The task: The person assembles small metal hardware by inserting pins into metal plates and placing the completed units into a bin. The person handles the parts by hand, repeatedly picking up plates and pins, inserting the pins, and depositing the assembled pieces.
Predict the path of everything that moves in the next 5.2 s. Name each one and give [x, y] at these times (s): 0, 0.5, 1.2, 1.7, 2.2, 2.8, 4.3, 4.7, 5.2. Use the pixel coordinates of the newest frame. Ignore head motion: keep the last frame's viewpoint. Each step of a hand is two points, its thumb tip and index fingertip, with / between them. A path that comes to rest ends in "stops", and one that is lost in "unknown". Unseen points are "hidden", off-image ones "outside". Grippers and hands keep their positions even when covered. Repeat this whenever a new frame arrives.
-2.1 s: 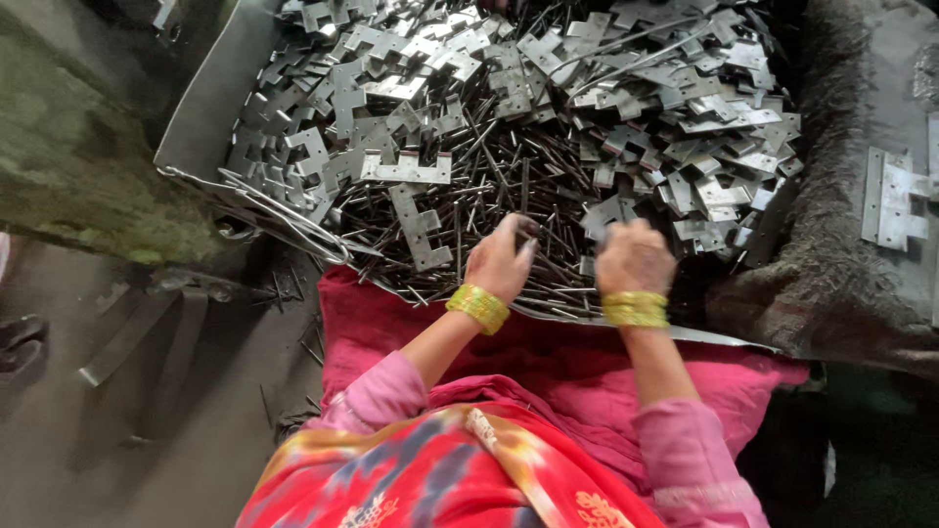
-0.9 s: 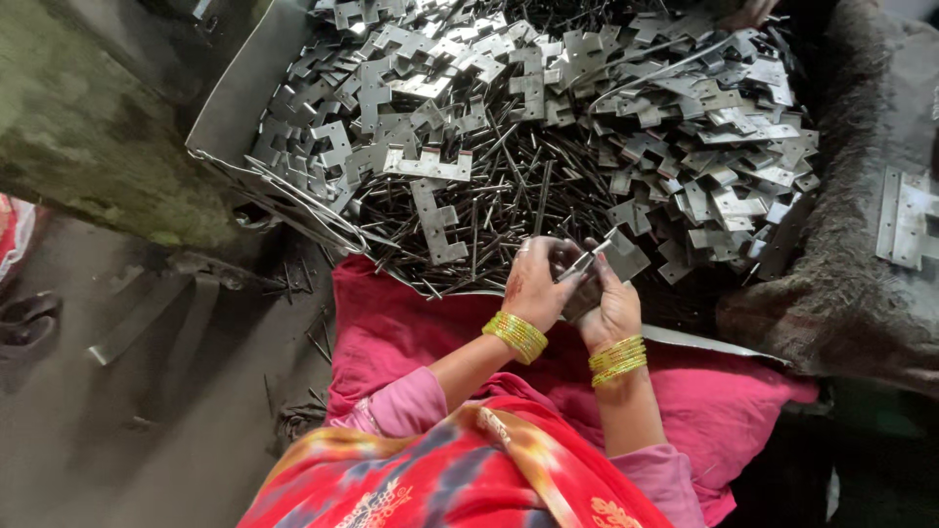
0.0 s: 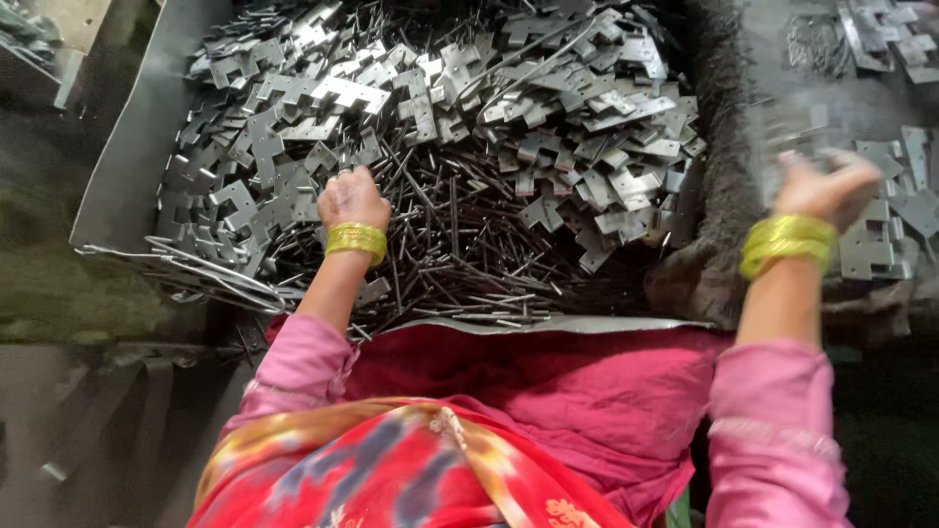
notched steel hinge plate: [391, 215] [472, 225] [495, 236] [619, 288] [556, 273] [472, 244] hidden hidden hidden
steel hinge pin: hidden hidden hidden [614, 288] [550, 272] [482, 240] hidden hidden hidden
notched steel hinge plate: hidden hidden hidden hidden [493, 245] [486, 268] hidden hidden hidden
notched steel hinge plate: [346, 256] [346, 256] [346, 256] [346, 256] [346, 256] [346, 256] [515, 235] [505, 224] [648, 297]
left hand: [371, 197]/[366, 189] [476, 199]/[462, 192] [441, 223]/[440, 219] [535, 229]/[527, 215] [500, 216]/[503, 206] [480, 279]/[476, 272] [437, 219]/[428, 194] [471, 215]/[470, 208] [660, 182]/[667, 153]
right hand: [791, 159]/[840, 160] [717, 161]/[701, 148] [498, 231]/[503, 235] [638, 259]/[627, 251] [562, 252]/[552, 240] [496, 235]/[507, 210] [513, 252]/[501, 230] [512, 246]/[515, 233] [651, 280]/[648, 263]

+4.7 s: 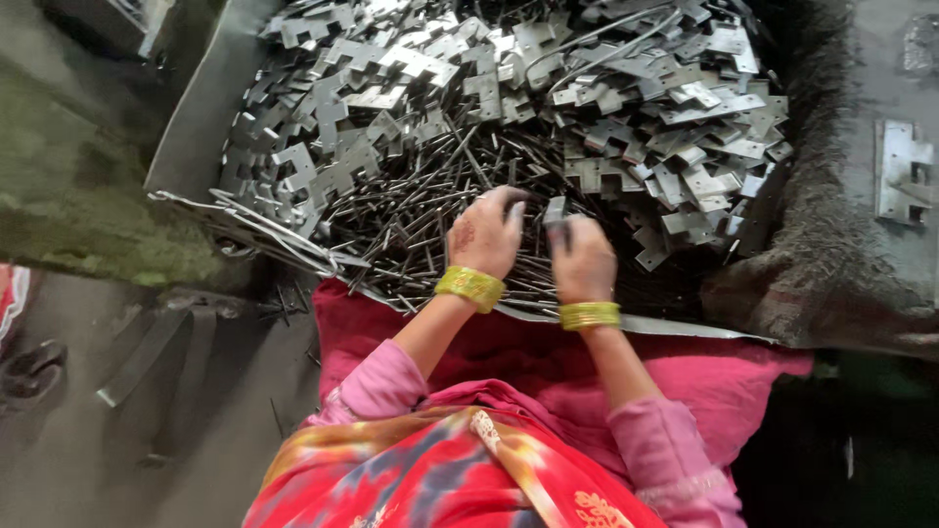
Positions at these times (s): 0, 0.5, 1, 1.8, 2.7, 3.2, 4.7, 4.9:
notched steel hinge plate: [556, 217] [696, 312] [578, 276] [572, 257] hidden hidden hidden hidden
steel hinge pin: hidden [678, 314] [568, 272] hidden hidden hidden hidden hidden
notched steel hinge plate: hidden hidden [561, 236] [556, 268] hidden hidden hidden hidden
notched steel hinge plate: hidden hidden hidden hidden [545, 253] [579, 164] [579, 265] [576, 275]
notched steel hinge plate: hidden hidden hidden hidden hidden hidden [541, 240] [562, 268]
left hand: [522, 204]/[521, 197] [725, 192]/[738, 162] [548, 250]/[544, 219] [458, 134]/[461, 124] [530, 251]/[541, 237] [460, 211]/[463, 204] [522, 208]/[527, 175] [571, 233]/[565, 197]
right hand: [558, 241]/[562, 228] [699, 295]/[697, 276] [613, 236]/[588, 236] [573, 285]/[580, 271] [532, 280]/[537, 229] [584, 176]/[594, 181] [579, 247]/[575, 237] [609, 248]/[556, 241]

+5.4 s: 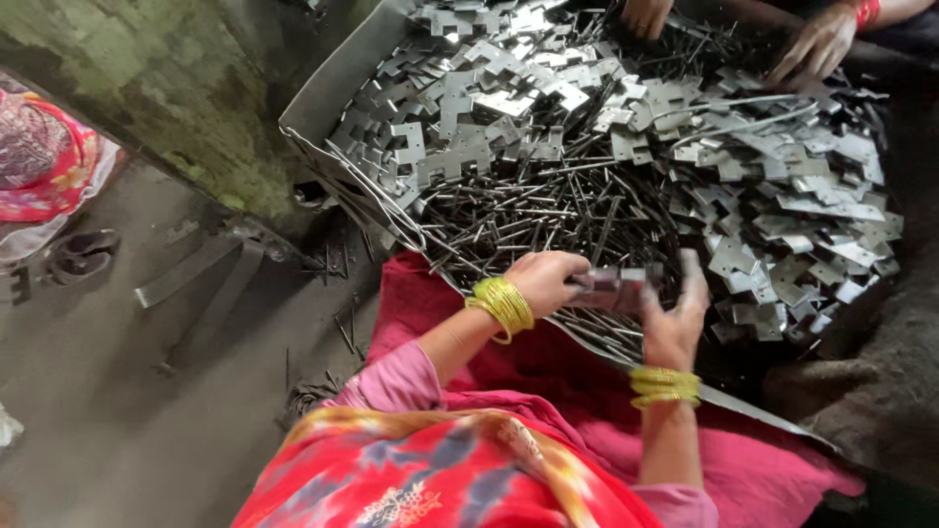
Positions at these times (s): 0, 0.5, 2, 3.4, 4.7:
notched steel hinge plate: [619, 280] [701, 288] hidden hidden hidden
notched steel hinge plate: [609, 296] [684, 294] hidden hidden hidden
notched steel hinge plate: hidden hidden [666, 260] [618, 264] hidden
left hand: [585, 294]/[586, 278] [492, 129]/[480, 122] [612, 245]/[605, 244] [589, 277]/[590, 260] [589, 201]/[602, 193]
right hand: [644, 280]/[685, 252] [703, 313]/[718, 311] [665, 275]/[675, 278] [645, 255]/[682, 236] [651, 277]/[670, 234]

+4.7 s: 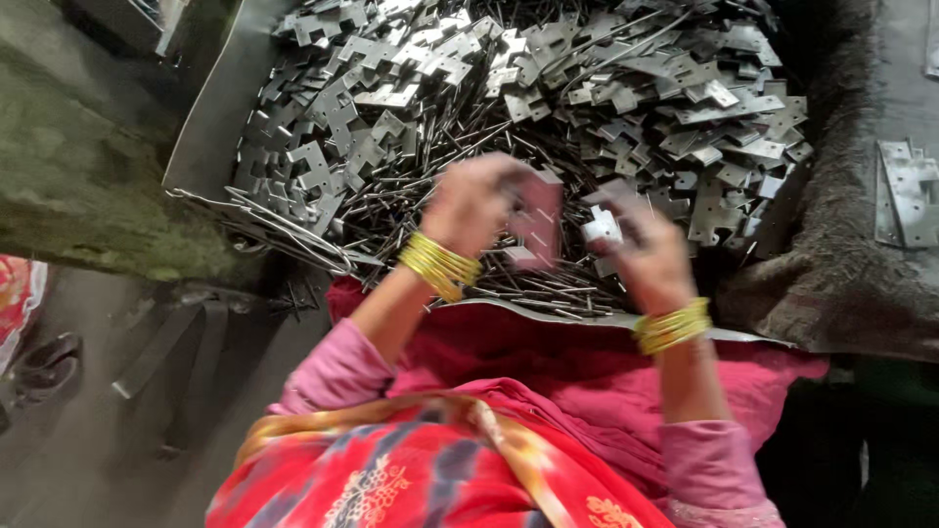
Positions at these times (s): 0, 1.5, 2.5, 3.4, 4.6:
notched steel hinge plate: [537, 220] [705, 289] [644, 299] [583, 263] hidden
notched steel hinge plate: hidden hidden [635, 285] [572, 278] hidden
left hand: [518, 187]/[530, 176] [594, 253]/[616, 248] [648, 252]/[652, 237] [442, 154]/[439, 129] [548, 249]/[572, 229]
right hand: [602, 247]/[610, 200] [721, 261]/[723, 256] [671, 275]/[641, 261] [583, 283]/[585, 263] [629, 254]/[615, 230]

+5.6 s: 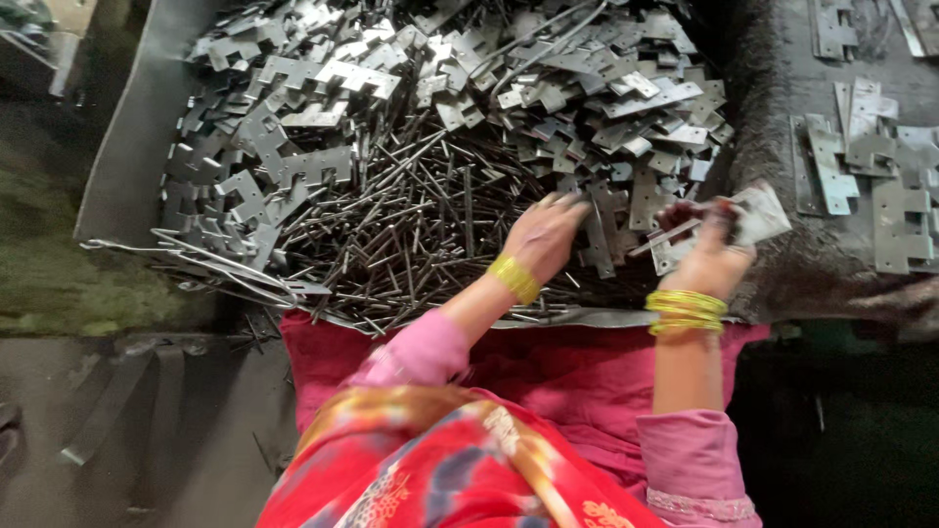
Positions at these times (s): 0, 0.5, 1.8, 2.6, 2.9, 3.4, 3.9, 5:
notched steel hinge plate: [722, 230] [594, 276] [510, 265] hidden hidden hidden hidden hidden
steel hinge pin: [669, 235] [581, 265] hidden hidden hidden hidden hidden hidden
notched steel hinge plate: hidden [512, 237] [502, 280] hidden hidden hidden hidden hidden
notched steel hinge plate: [315, 163] [315, 163] hidden hidden [511, 247] [534, 219] [715, 274] [500, 256]
steel hinge pin: hidden hidden hidden hidden hidden hidden [674, 272] [479, 257]
left hand: [563, 229]/[584, 207] [509, 224]/[508, 216] [362, 182]/[358, 173] [327, 226]/[326, 214] [508, 286]/[526, 268] [452, 290]/[451, 279] [599, 224]/[585, 206] [473, 288]/[455, 275]
right hand: [717, 203]/[706, 205] [586, 260]/[582, 247] [512, 286]/[513, 274] [749, 84]/[796, 71] [584, 222]/[521, 244] [540, 211]/[542, 216] [745, 253]/[727, 239] [495, 249]/[488, 240]

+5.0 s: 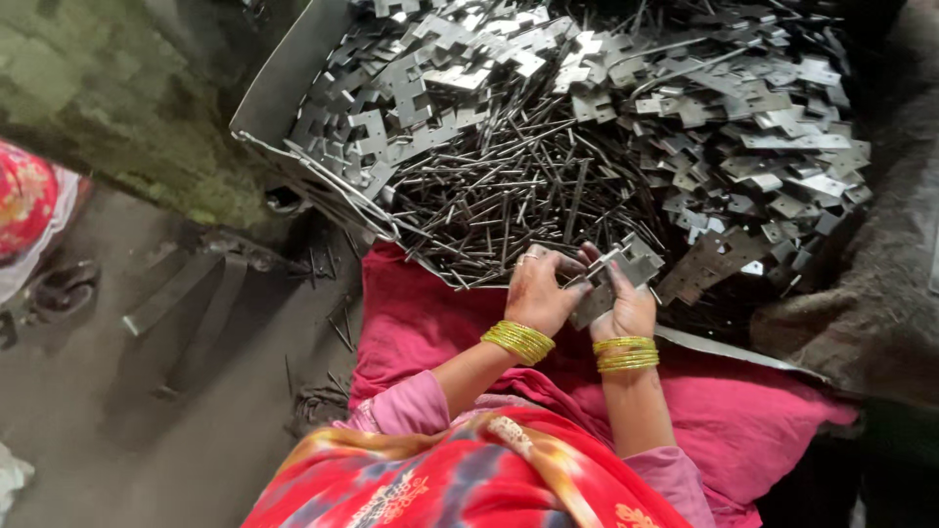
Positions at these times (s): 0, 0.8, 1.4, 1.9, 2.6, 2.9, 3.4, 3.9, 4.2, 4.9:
notched steel hinge plate: [624, 270] [664, 277] hidden hidden hidden hidden hidden hidden hidden hidden
notched steel hinge plate: [596, 296] [645, 285] hidden hidden hidden hidden hidden hidden hidden hidden
notched steel hinge plate: hidden hidden hidden hidden [602, 220] [650, 246] [636, 259] [822, 388] [697, 329] [589, 269]
steel hinge pin: hidden hidden hidden hidden hidden hidden hidden [799, 373] [686, 325] hidden
notched steel hinge plate: hidden hidden hidden hidden hidden hidden hidden [731, 250] [665, 273] [585, 285]
left hand: [583, 291]/[571, 273] [431, 110]/[430, 133] [435, 150]/[430, 143] [420, 112]/[416, 110] [588, 205]/[585, 203] [654, 236]/[657, 208] [611, 200]/[619, 195] [733, 283]/[738, 278] [659, 258]/[655, 246] [572, 282]/[577, 267]
right hand: [617, 262]/[612, 251] [676, 297]/[678, 284] outside [653, 304]/[665, 284] [568, 274]/[627, 230] [612, 263]/[635, 233] [634, 267]/[639, 264] [851, 363]/[841, 358] [697, 311]/[705, 295] [608, 266]/[628, 239]

